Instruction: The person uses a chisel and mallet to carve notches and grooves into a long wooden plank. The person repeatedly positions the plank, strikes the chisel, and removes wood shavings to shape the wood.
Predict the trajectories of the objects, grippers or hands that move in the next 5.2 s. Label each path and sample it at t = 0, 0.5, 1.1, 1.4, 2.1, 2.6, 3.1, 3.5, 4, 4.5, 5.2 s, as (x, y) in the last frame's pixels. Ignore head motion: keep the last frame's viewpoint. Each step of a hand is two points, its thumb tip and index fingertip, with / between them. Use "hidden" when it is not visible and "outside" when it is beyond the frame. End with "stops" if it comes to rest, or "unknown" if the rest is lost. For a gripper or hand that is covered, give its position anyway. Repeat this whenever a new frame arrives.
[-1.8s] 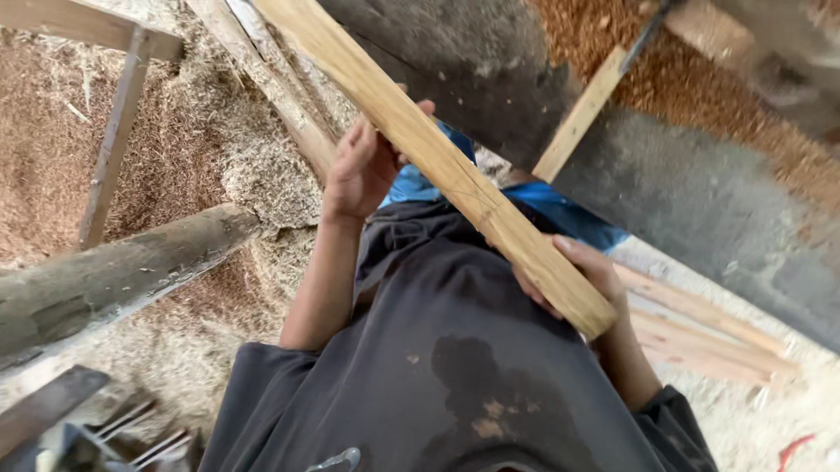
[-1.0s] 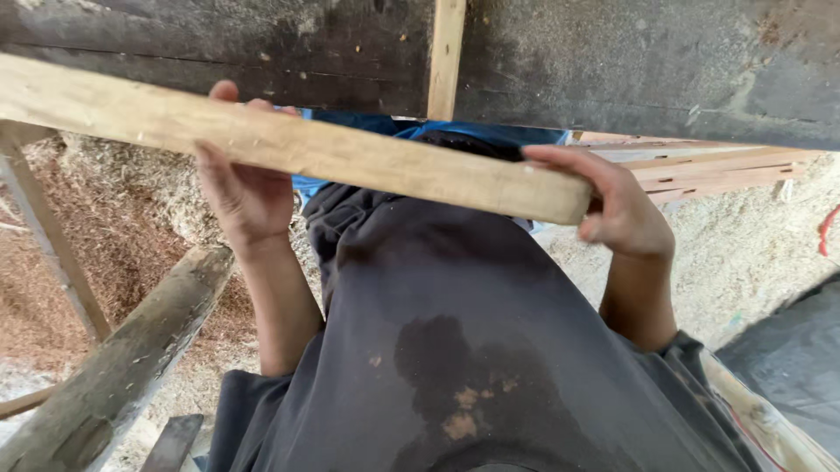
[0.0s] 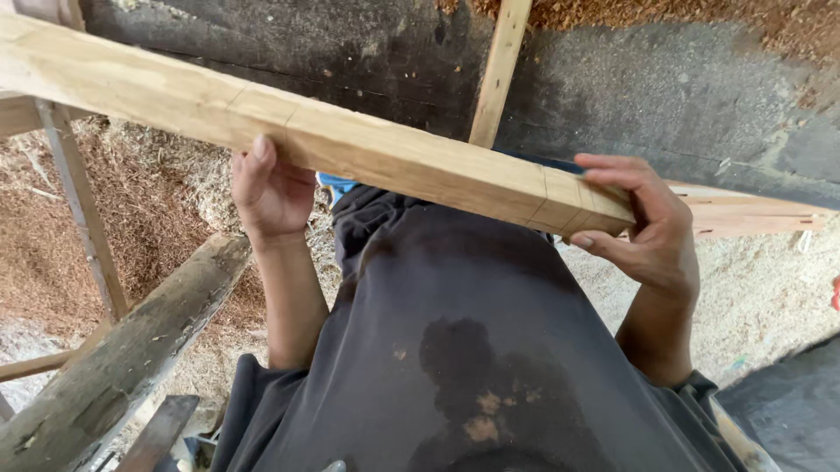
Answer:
long pale wooden plank with pencil marks: (289, 127) (290, 124) (259, 86) (296, 63) (369, 52) (311, 57) (290, 29) outside outside outside outside
left hand: (261, 136)/(269, 111) (263, 150)/(285, 96) (289, 109)/(302, 86) (294, 112)/(327, 117) outside/(496, 453) (474, 250)/(443, 98) (435, 117)/(388, 54) (398, 49)/(363, 2) (385, 30)/outside (403, 27)/outside (396, 23)/outside
right hand: (571, 242)/(589, 177) (574, 223)/(609, 153) (611, 186)/(621, 144) (609, 153)/(617, 123) (583, 123)/(641, 66) (575, 133)/(615, 93) (673, 103)/(604, 99) (650, 60)/(579, 58) (645, 21)/(583, 40) outside/(595, 22) outside/(599, 15)

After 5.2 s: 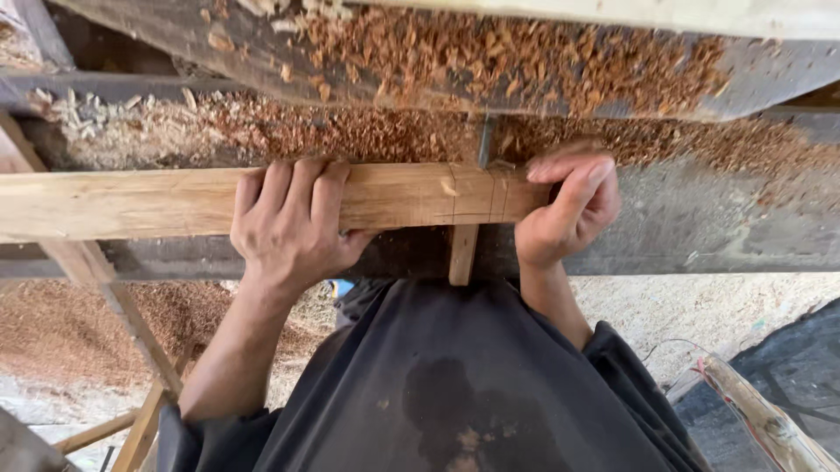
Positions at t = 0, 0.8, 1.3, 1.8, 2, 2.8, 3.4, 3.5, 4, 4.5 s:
long pale wooden plank with pencil marks: (230, 202) (246, 204) (243, 195) (247, 212) (252, 211) (262, 204) (261, 203) (260, 200) (254, 210) (257, 210)
left hand: (367, 202)/(333, 162) (382, 218)/(345, 179) (384, 205)/(347, 166) (384, 219)/(355, 181) (394, 224)/(364, 180) (386, 215)/(364, 176) (382, 211)/(363, 171) (381, 207)/(363, 169) (397, 214)/(360, 175) (391, 215)/(361, 174)
right hand: (595, 176)/(552, 182) (606, 204)/(557, 205) (617, 182)/(568, 187) (605, 200)/(565, 208) (617, 205)/(573, 212) (620, 194)/(575, 201) (626, 183)/(579, 191) (626, 180)/(581, 189) (617, 179)/(580, 192) (615, 180)/(574, 196)

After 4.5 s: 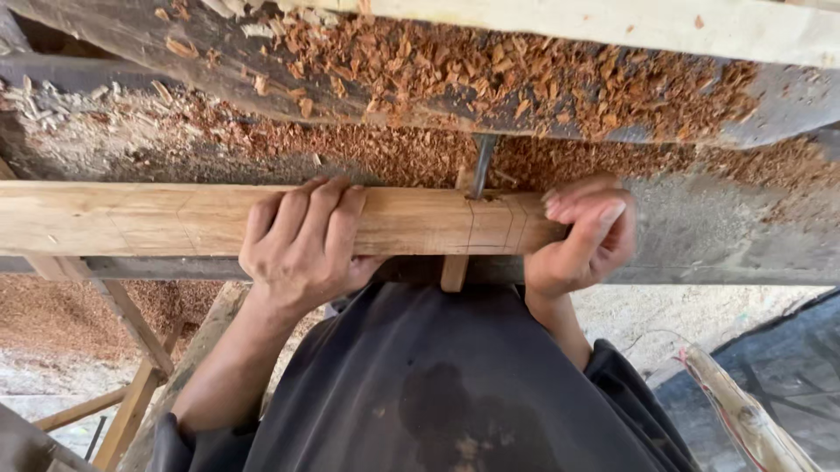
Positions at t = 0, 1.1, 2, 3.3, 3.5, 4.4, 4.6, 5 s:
long pale wooden plank with pencil marks: (236, 220) (227, 226) (228, 211) (219, 206) (208, 193) (109, 182) (39, 174) (39, 172)
left hand: (381, 223)/(349, 180) (370, 219)/(342, 181) (385, 208)/(344, 167) (370, 221)/(333, 175) (365, 210)/(322, 163) (390, 215)/(357, 167) (380, 209)/(327, 159) (395, 215)/(339, 167)
right hand: (619, 200)/(575, 211) (615, 195)/(575, 209) (626, 181)/(584, 200) (592, 200)/(555, 216) (592, 195)/(556, 210) (616, 137)/(583, 155) (599, 119)/(572, 134) (610, 103)/(582, 126)

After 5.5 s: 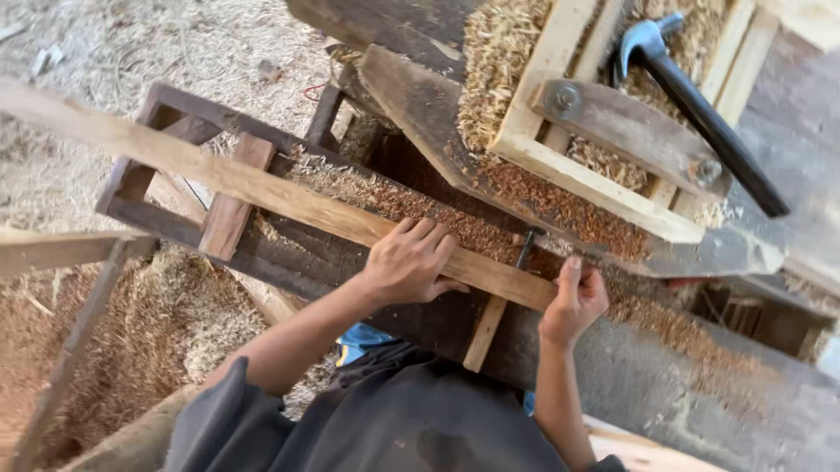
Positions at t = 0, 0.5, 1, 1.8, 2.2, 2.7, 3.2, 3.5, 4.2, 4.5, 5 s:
long pale wooden plank with pencil marks: (276, 194) (350, 270) (348, 285) (440, 311) (458, 304) (462, 299) (463, 293) (465, 288) (465, 295) (466, 302) (468, 305)
left hand: (459, 287)/(443, 245) (426, 319)/(425, 294) (422, 325)/(415, 308) (436, 325)/(449, 286) (446, 314)/(457, 275) (448, 289)/(457, 268) (449, 286)/(461, 261) (449, 284)/(462, 256) (451, 288)/(461, 263) (452, 290)/(461, 267) (453, 294)/(463, 273)
right hand: (575, 256)/(563, 273) (535, 339)/(529, 332) (556, 376)/(544, 356) (512, 357)/(540, 334) (524, 339)/(550, 320) (530, 335)/(550, 319) (532, 329)/(553, 311) (532, 325)/(555, 305) (531, 331)/(554, 313) (535, 337)/(553, 319) (539, 341)/(554, 323)

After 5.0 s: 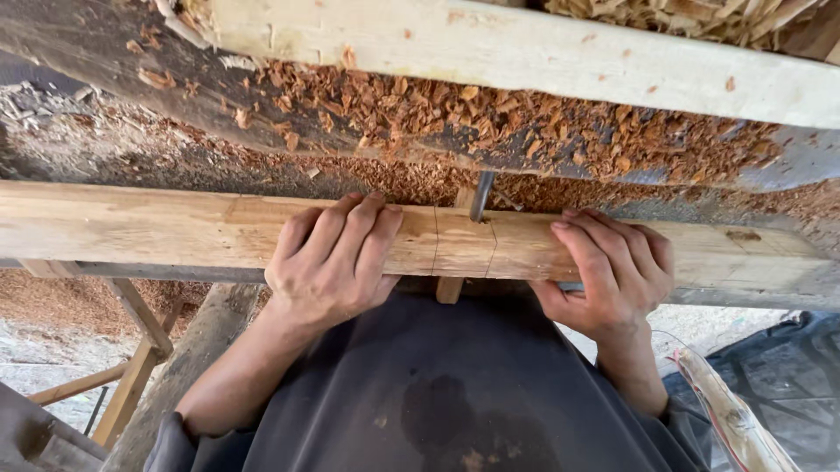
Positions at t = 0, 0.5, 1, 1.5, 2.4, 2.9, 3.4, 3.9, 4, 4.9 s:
long pale wooden plank with pencil marks: (412, 240) (410, 234) (412, 218) (420, 244) (424, 226) (421, 231) (427, 239) (430, 242) (432, 242) (435, 234)
left hand: (378, 240)/(386, 201) (377, 229)/(385, 191) (373, 218)/(381, 176) (394, 245)/(396, 204) (390, 218)/(397, 183) (396, 233)/(400, 192) (393, 230)/(403, 197) (396, 232)/(406, 199) (399, 235)/(408, 200) (401, 228)/(412, 191)
right hand: (537, 249)/(562, 223) (533, 243)/(566, 216) (541, 226)/(575, 196) (536, 256)/(571, 228) (544, 235)/(579, 209) (542, 238)/(579, 208) (555, 243)/(582, 220) (556, 253)/(581, 229) (561, 253)/(583, 229) (557, 244)/(587, 219)

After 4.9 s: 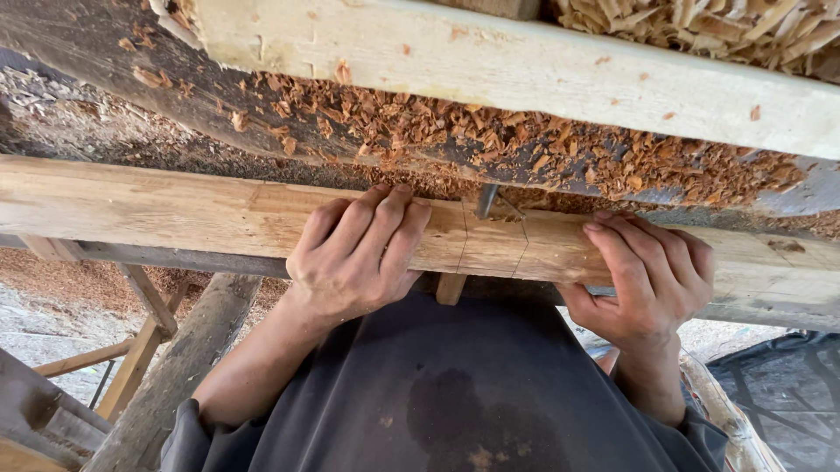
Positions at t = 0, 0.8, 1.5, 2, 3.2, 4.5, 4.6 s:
long pale wooden plank with pencil marks: (437, 236) (437, 239) (442, 248) (447, 245) (427, 233) (408, 223) (411, 222)
left hand: (402, 228)/(415, 192) (414, 237)/(412, 200) (412, 238)/(419, 207) (414, 238)/(423, 204) (426, 250)/(432, 195) (381, 228)/(381, 182) (379, 222)/(386, 180)
right hand: (561, 251)/(593, 228) (572, 243)/(601, 216) (577, 253)/(600, 230) (578, 254)/(607, 228) (571, 265)/(621, 232) (532, 246)/(570, 218) (534, 246)/(575, 220)

